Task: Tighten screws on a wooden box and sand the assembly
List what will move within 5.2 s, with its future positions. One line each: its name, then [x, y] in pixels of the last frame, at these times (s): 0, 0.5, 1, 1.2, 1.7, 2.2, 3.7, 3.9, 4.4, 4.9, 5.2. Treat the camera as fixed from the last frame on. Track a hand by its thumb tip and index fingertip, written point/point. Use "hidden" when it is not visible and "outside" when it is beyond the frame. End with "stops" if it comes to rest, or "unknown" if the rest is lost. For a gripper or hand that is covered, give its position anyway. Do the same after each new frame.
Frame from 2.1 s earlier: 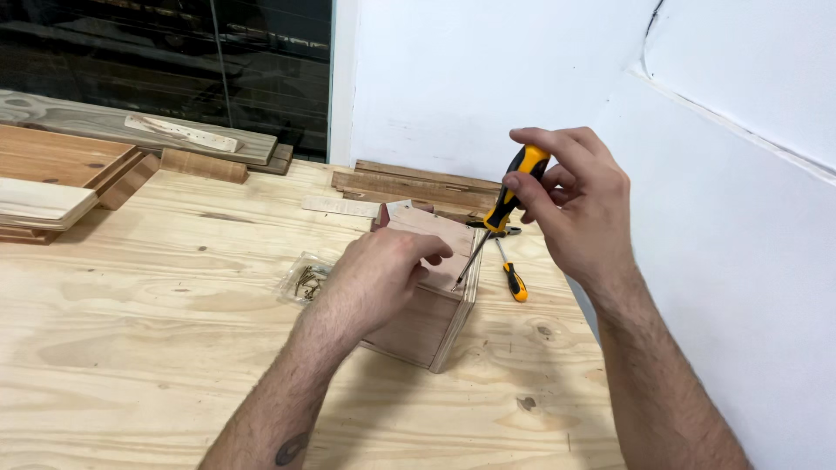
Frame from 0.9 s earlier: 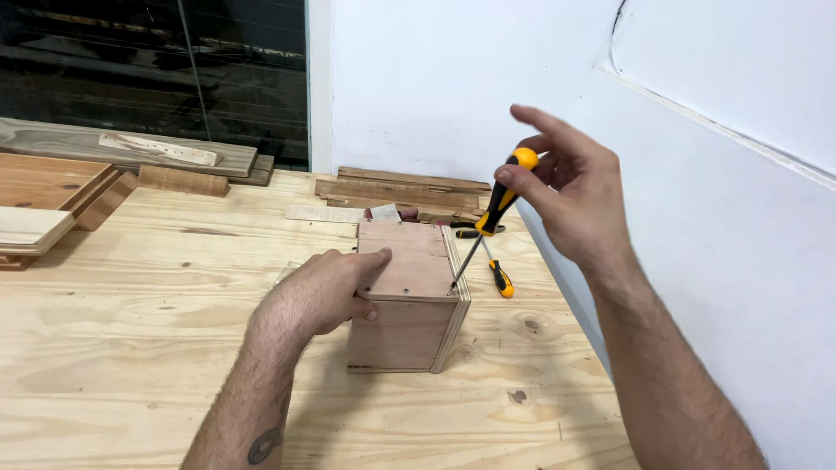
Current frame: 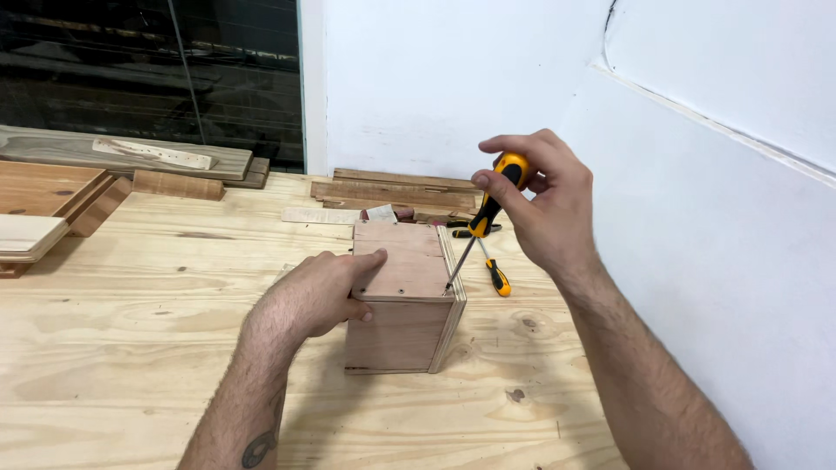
large yellow and black screwdriver: [487, 213] [485, 217] [480, 214] [478, 221] [485, 222] [477, 224] stops
right hand: [477, 174]/[487, 142] [487, 167]/[491, 139] [506, 168]/[489, 132] [471, 199]/[493, 128] [475, 191]/[487, 141] [472, 184]/[477, 149] [482, 186]/[487, 148] [493, 200]/[470, 151] [497, 190]/[479, 153] [489, 201]/[470, 168] [494, 195]/[473, 159]

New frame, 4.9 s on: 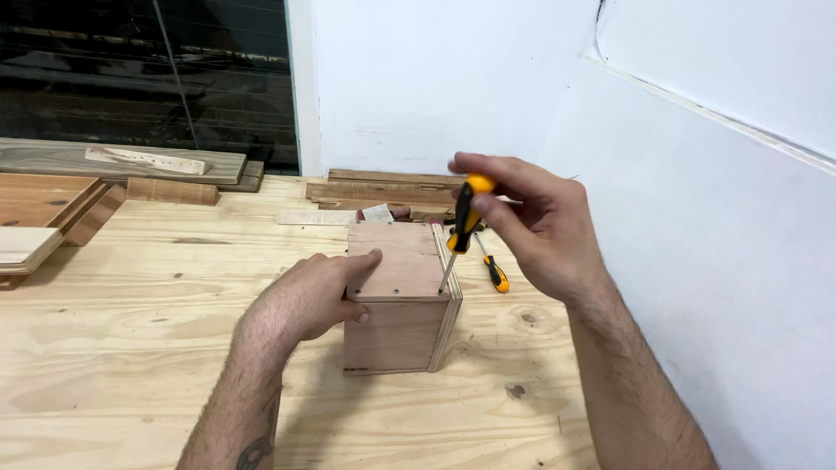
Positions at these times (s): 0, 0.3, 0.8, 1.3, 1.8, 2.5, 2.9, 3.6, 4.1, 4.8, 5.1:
right hand: [479, 198]/[459, 165] [484, 191]/[462, 155] [491, 196]/[463, 154] [484, 195]/[454, 155] [483, 202]/[451, 163] [477, 201]/[470, 174] [473, 208]/[448, 176] [474, 204]/[469, 172] [476, 198]/[467, 168] [475, 188]/[482, 172] [463, 183]/[479, 165]

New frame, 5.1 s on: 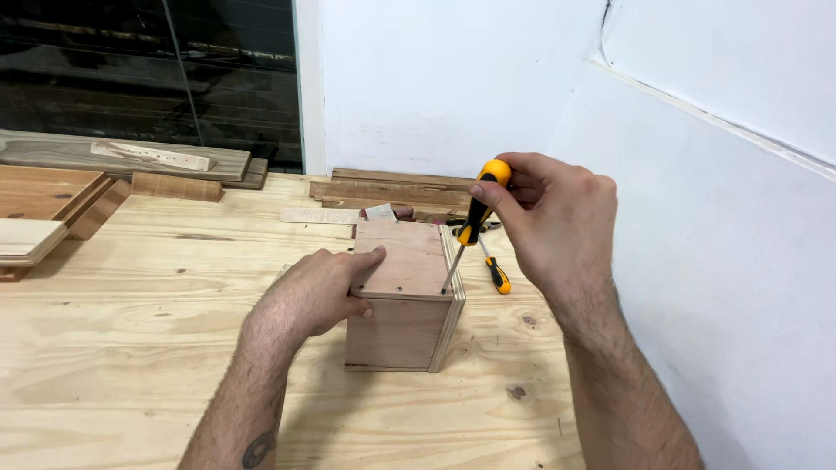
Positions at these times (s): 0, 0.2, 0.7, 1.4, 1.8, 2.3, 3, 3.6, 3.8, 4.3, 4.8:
large yellow and black screwdriver: [475, 219] [470, 215] [597, 231] [464, 280] [507, 250] [468, 282] [468, 289] [543, 246] [536, 249] [533, 251] [557, 248]
plywood box: [404, 295] [405, 295] [403, 294] [396, 294] [416, 298] [408, 324] [410, 328] [408, 312] [402, 291] stops
left hand: [358, 311]/[372, 276] [356, 309]/[374, 272] [324, 251]/[327, 232] [374, 331]/[370, 301] [402, 262]/[407, 263] [392, 257]/[395, 258] [354, 401]/[404, 352] [387, 266]/[396, 290] [377, 232]/[385, 247] [350, 205]/[362, 236] [384, 332]/[378, 334]
right hand: [473, 183]/[489, 166] [469, 180]/[482, 162] [635, 179]/[616, 175] [440, 299]/[433, 268] [474, 260]/[475, 235] [447, 299]/[442, 274] [445, 313]/[446, 297] [508, 254]/[511, 236] [498, 259]/[499, 239] [493, 237]/[490, 250] [501, 244]/[516, 247]

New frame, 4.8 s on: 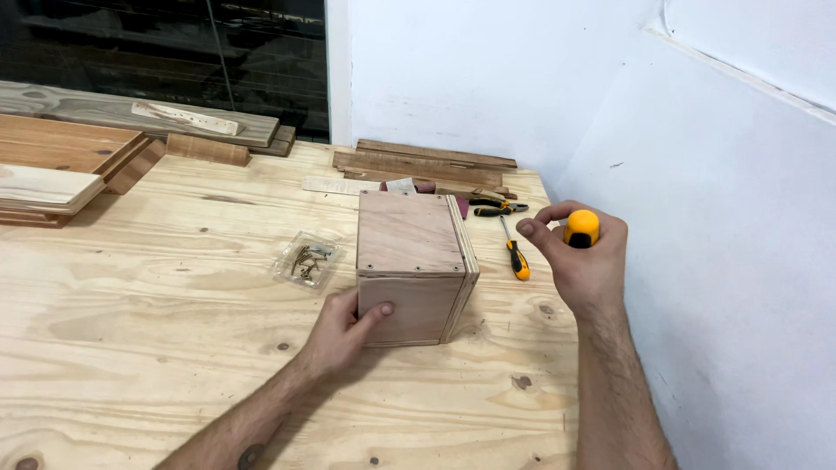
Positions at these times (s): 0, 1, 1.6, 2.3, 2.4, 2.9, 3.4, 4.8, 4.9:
large yellow and black screwdriver: [581, 232] [530, 239] [494, 264] [504, 259] [507, 252] [504, 257] [513, 254] [499, 252] [499, 253]
plywood box: [414, 269] [412, 259] [413, 279] [414, 290] stops
left hand: [393, 306]/[387, 308] [338, 238]/[364, 250] [351, 270]/[358, 260] [273, 254]/[289, 233] [282, 256]/[295, 243] [313, 264]/[309, 261] [304, 271]/[309, 271] [419, 294]/[435, 302] [421, 297]/[436, 299]
right hand: [521, 224]/[537, 229] [497, 247]/[498, 234] [464, 283]/[475, 292] [475, 274]/[491, 280] [478, 269]/[488, 263] [474, 272]/[478, 248] [482, 272]/[485, 243] [482, 268]/[488, 261] [481, 268]/[485, 261]

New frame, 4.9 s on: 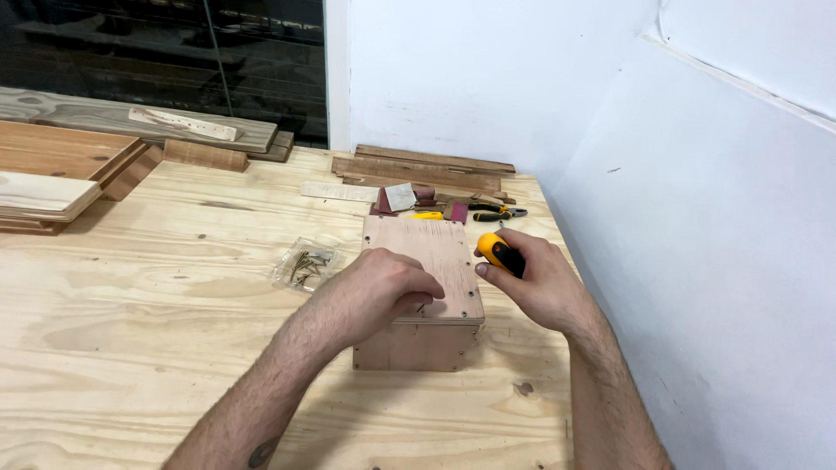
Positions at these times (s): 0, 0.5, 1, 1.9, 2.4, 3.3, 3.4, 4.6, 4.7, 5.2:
large yellow and black screwdriver: [502, 255] [500, 257] [499, 259] [514, 249] [520, 251] [559, 254] [537, 252] [469, 219] [464, 218] [445, 221]
left hand: [424, 299]/[439, 301] [418, 285]/[430, 274] [301, 261]/[307, 258] [302, 252]/[305, 249] [426, 289]/[425, 285] [425, 304]/[451, 267] [425, 303]/[452, 262] [430, 309]/[453, 266] [432, 311]/[453, 266] [471, 212]/[477, 151]
right hand: [484, 270]/[487, 263] [480, 272]/[482, 261] [481, 276]/[482, 267] [489, 261]/[494, 253] [511, 232]/[506, 226] [566, 228]/[559, 199] [537, 239]/[532, 199] [465, 230]/[485, 171] [452, 233]/[480, 173] [438, 242]/[439, 241]

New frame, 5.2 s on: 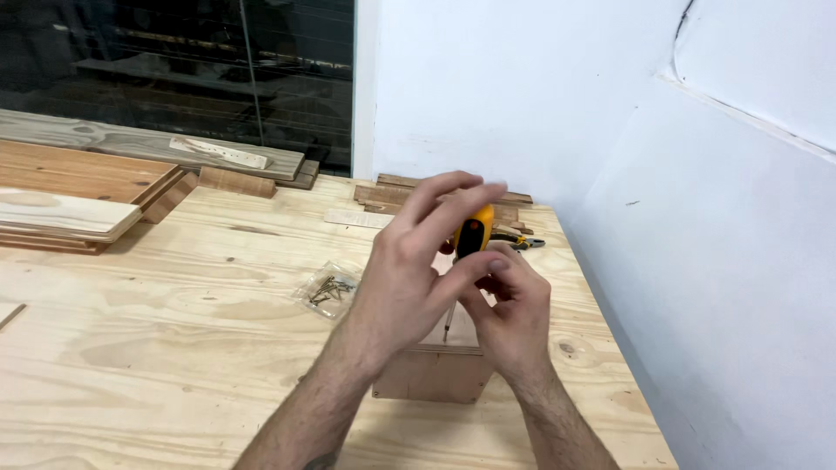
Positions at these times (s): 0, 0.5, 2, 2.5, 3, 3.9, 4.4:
large yellow and black screwdriver: [468, 255] [477, 244] [471, 255] [464, 261] [480, 257] [484, 266] [474, 261]
left hand: [494, 248]/[501, 191] [486, 235]/[497, 184] [519, 255]/[497, 199] [503, 235]/[488, 202] [501, 229]/[510, 192] [492, 243]/[522, 191] [481, 222]/[502, 183]
right hand: [459, 274]/[460, 273] [509, 299]/[449, 244] [491, 373]/[490, 293] [477, 356]/[484, 309] stops

